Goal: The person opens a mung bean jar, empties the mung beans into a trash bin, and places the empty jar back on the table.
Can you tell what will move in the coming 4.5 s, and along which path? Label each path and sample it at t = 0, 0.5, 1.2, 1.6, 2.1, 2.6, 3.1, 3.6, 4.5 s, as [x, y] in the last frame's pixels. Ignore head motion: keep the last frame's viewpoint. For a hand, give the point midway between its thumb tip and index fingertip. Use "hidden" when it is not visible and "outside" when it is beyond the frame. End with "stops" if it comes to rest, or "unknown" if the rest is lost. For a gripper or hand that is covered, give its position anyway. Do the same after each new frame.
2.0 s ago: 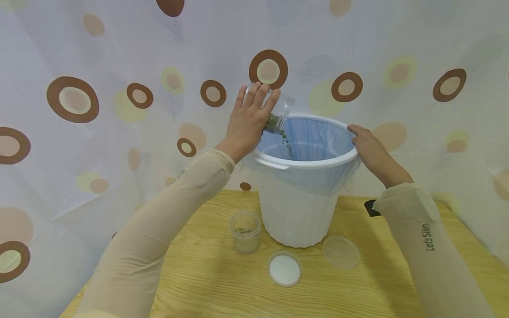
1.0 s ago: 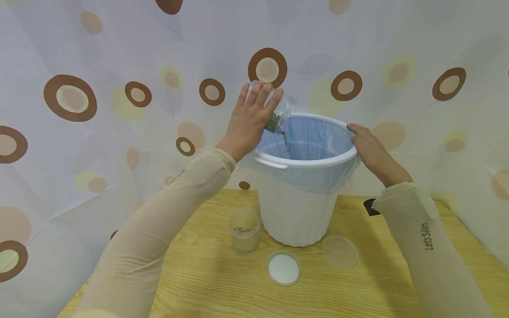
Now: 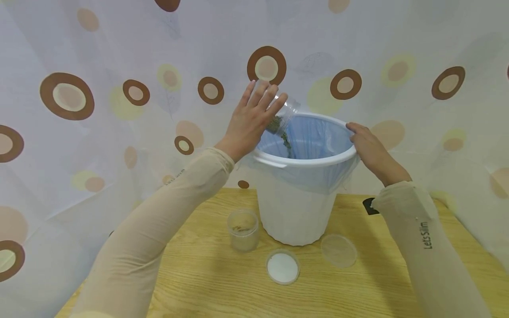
clear plastic mung bean jar: [274, 108] [275, 108] [279, 111] [279, 113] [280, 114] [280, 117] [281, 98] [278, 115] [278, 113]

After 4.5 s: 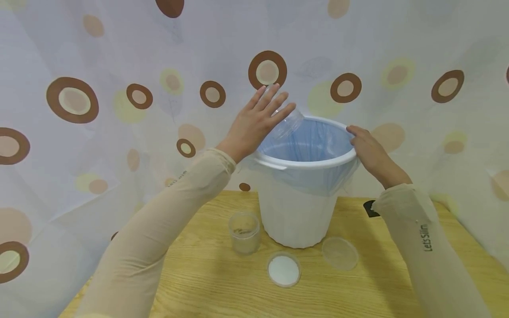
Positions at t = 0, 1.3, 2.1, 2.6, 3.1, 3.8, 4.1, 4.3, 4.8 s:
clear plastic mung bean jar: [279, 116] [278, 115] [285, 117] [285, 115] [291, 121] [298, 145] [307, 163] [312, 172] [322, 205]
left hand: [283, 112] [281, 118] [286, 120] [288, 119] [292, 123] [301, 150] [309, 167] [313, 177] [323, 206]

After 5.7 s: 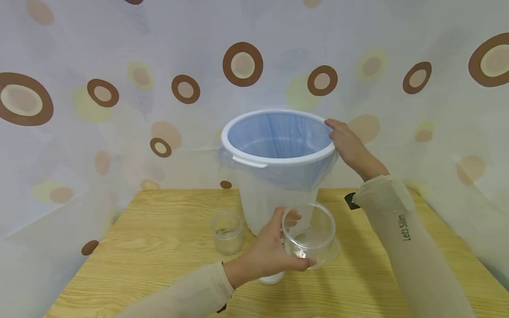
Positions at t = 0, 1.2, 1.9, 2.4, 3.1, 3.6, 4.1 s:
clear plastic mung bean jar: [308, 236] [309, 252] [307, 256] [308, 258] stops
left hand: [309, 235] [309, 248] [307, 250] [309, 250] [310, 250] [301, 247] [293, 242]

